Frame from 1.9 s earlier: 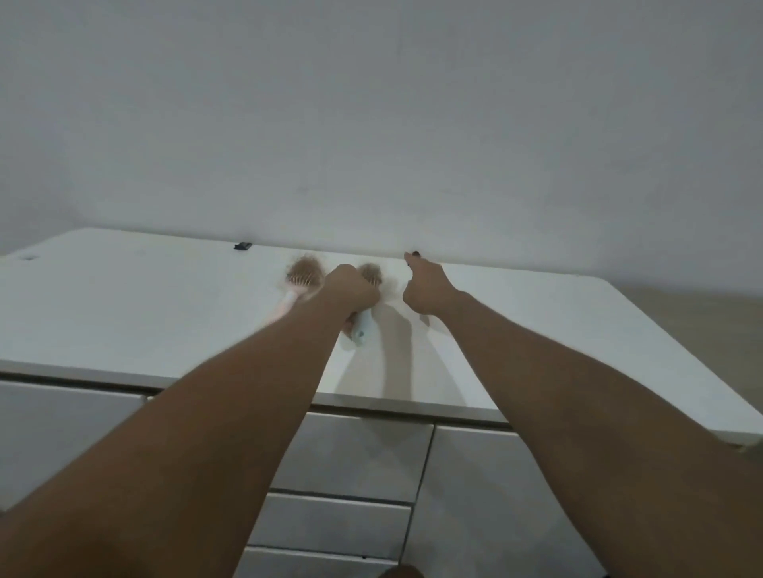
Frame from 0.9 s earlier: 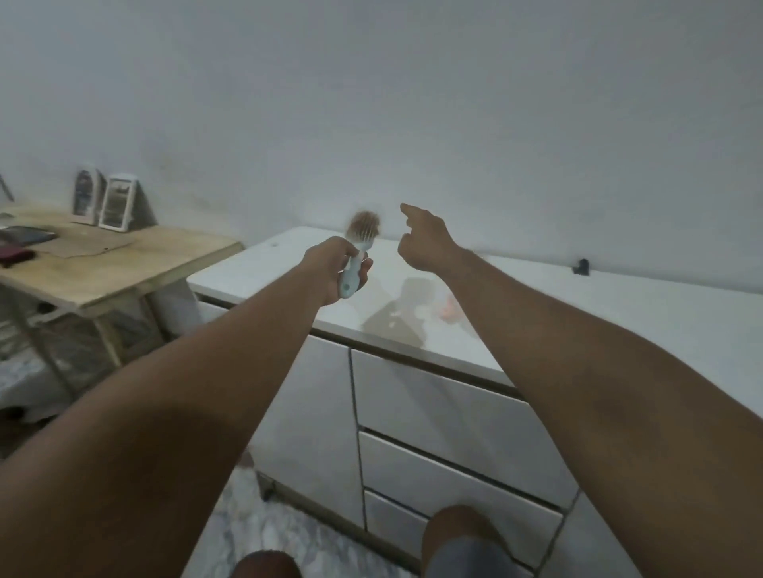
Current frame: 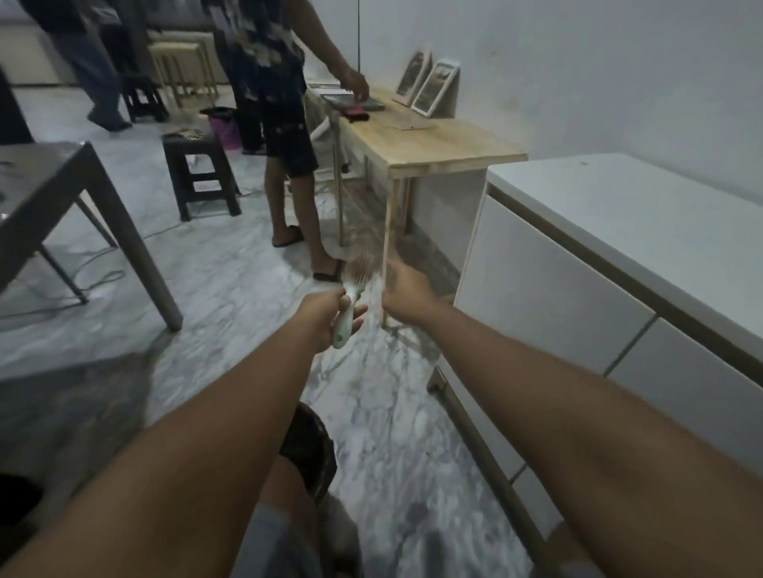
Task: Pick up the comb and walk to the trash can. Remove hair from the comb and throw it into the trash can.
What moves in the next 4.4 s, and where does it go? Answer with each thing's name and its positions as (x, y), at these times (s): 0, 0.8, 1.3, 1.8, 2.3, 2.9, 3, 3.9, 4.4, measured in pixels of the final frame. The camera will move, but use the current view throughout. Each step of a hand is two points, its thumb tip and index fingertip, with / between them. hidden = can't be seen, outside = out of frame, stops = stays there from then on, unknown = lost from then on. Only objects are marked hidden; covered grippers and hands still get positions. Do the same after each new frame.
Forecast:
mint green hairbrush: (351, 300) (299, 362) (267, 402) (227, 441) (235, 461) (221, 485) (225, 479) (233, 474) (231, 473)
left hand: (347, 300)/(353, 298) (298, 363)/(302, 360) (264, 402)/(280, 400) (222, 447)/(229, 437) (237, 475)/(248, 463) (223, 496)/(240, 488) (225, 491)/(239, 481) (229, 483)/(242, 480) (229, 486)/(240, 476)
right hand: (382, 292)/(381, 260) (334, 340)/(339, 310) (301, 374)/(299, 344) (239, 416)/(241, 406) (250, 445)/(253, 443) (291, 416)/(292, 412) (284, 455)/(295, 436) (263, 419)/(261, 418) (283, 467)/(293, 441)

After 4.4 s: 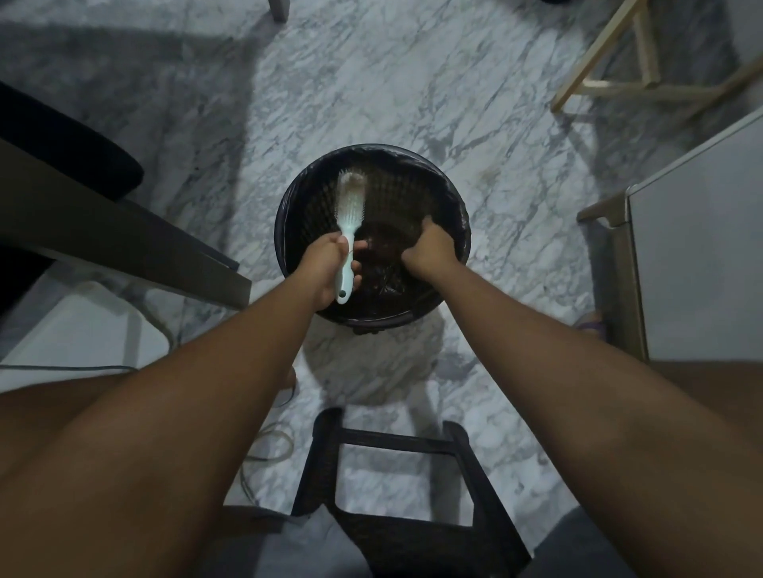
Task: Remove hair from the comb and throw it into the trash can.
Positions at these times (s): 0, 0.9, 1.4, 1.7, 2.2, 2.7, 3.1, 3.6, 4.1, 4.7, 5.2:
mint green hairbrush: (348, 234) (342, 239) (365, 244) (365, 240) (350, 249) (356, 244) (366, 245) (358, 244) (365, 239) (350, 228) (361, 238)
left hand: (345, 247)/(357, 240) (340, 251)/(358, 251) (358, 257)/(372, 247) (358, 252)/(373, 242) (355, 269)/(363, 248) (354, 263)/(365, 247) (363, 261)/(374, 245) (357, 259)/(369, 246) (361, 256)/(375, 241) (351, 245)/(364, 229) (359, 254)/(373, 240)
right hand: (409, 250)/(424, 222) (454, 178)/(451, 187) (377, 217)/(397, 185) (383, 201)/(384, 197) (413, 138)/(409, 143) (384, 213)/(406, 188) (365, 223)/(384, 208) (413, 141)/(414, 148) (380, 185)/(401, 176) (411, 244)/(408, 237) (368, 204)/(384, 222)

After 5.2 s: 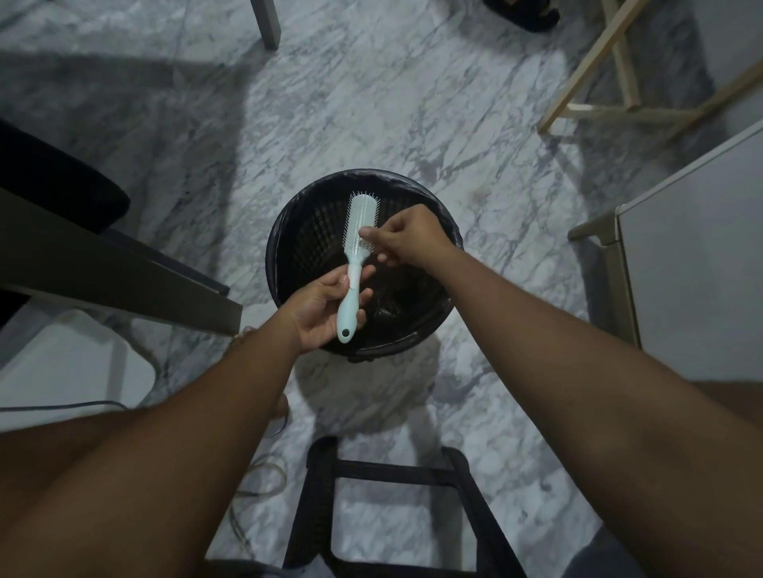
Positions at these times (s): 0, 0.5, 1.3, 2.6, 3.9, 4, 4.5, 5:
right hand: (362, 231)/(378, 248) (385, 232)/(394, 225) (394, 240)/(397, 241) (368, 242)/(369, 243) (391, 223)/(393, 230) (402, 214)/(397, 238) (392, 218)/(386, 227) (354, 247)/(364, 236)

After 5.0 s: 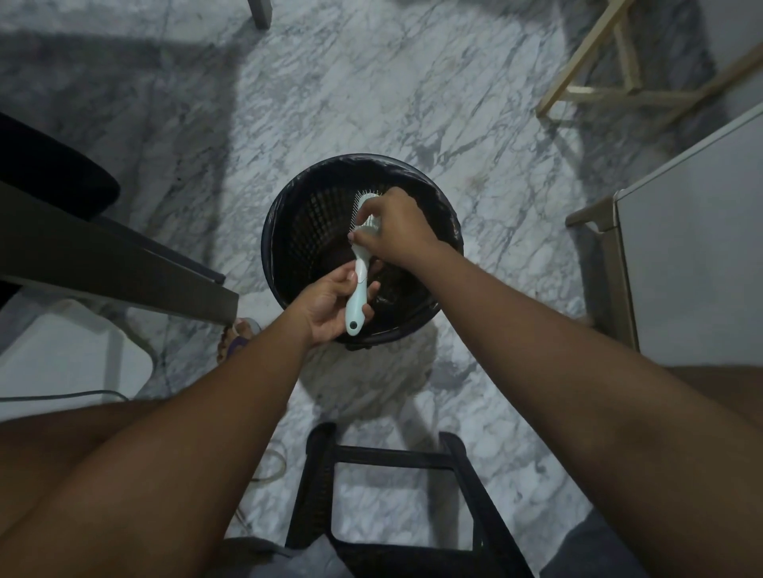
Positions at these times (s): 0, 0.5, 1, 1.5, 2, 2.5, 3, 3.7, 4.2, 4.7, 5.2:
right hand: (351, 234)/(361, 222) (387, 201)/(383, 190) (413, 194)/(399, 200) (385, 191)/(390, 200) (369, 214)/(382, 219) (355, 228)/(369, 206) (410, 203)/(397, 206) (399, 179)/(401, 209) (364, 217)/(365, 201) (406, 200)/(394, 201) (388, 217)/(406, 207)

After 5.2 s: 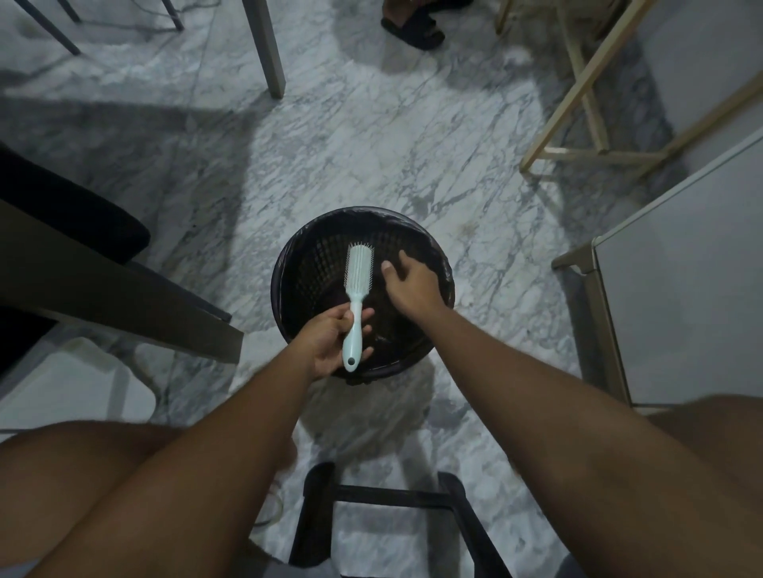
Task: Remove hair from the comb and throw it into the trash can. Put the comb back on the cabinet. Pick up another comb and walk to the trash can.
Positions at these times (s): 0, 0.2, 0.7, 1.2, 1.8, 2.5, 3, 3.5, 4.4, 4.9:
mint green hairbrush: (356, 304) (359, 304) (369, 302) (567, 111) hidden hidden hidden hidden hidden hidden
left hand: (354, 317)/(367, 304) (357, 317)/(368, 306) (365, 318)/(375, 310) (530, 154)/(539, 155) unknown
right hand: (386, 262)/(402, 253) (386, 270)/(404, 259) (387, 265)/(402, 256) (679, 4)/(672, 32) unknown

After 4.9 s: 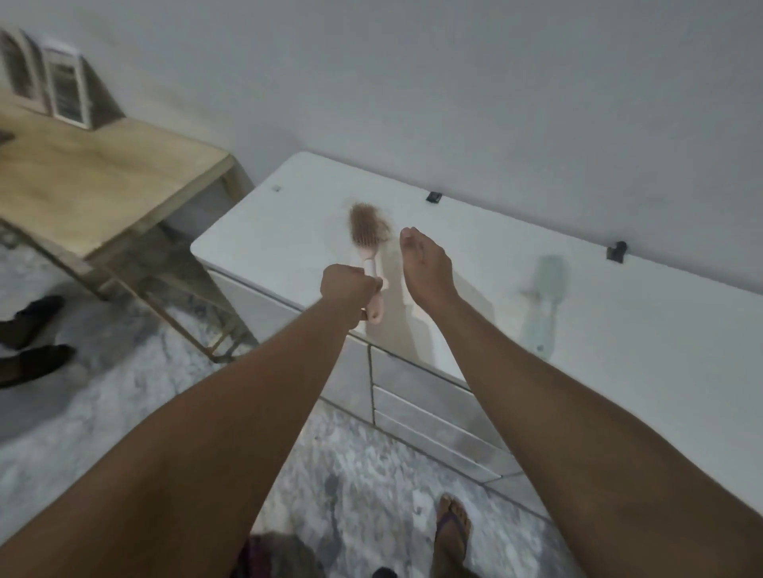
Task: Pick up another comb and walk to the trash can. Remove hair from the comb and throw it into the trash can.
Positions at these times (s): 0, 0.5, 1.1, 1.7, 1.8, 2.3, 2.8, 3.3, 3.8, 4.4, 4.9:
pink hairbrush: (371, 262) (110, 442) outside outside outside outside outside outside outside outside outside
left hand: (380, 289)/(373, 288) (135, 456)/(127, 458) outside outside outside outside outside outside outside outside outside
right hand: (404, 230)/(411, 246) (85, 393)/(108, 396) outside outside outside outside outside/(215, 575) outside/(163, 574) outside outside outside

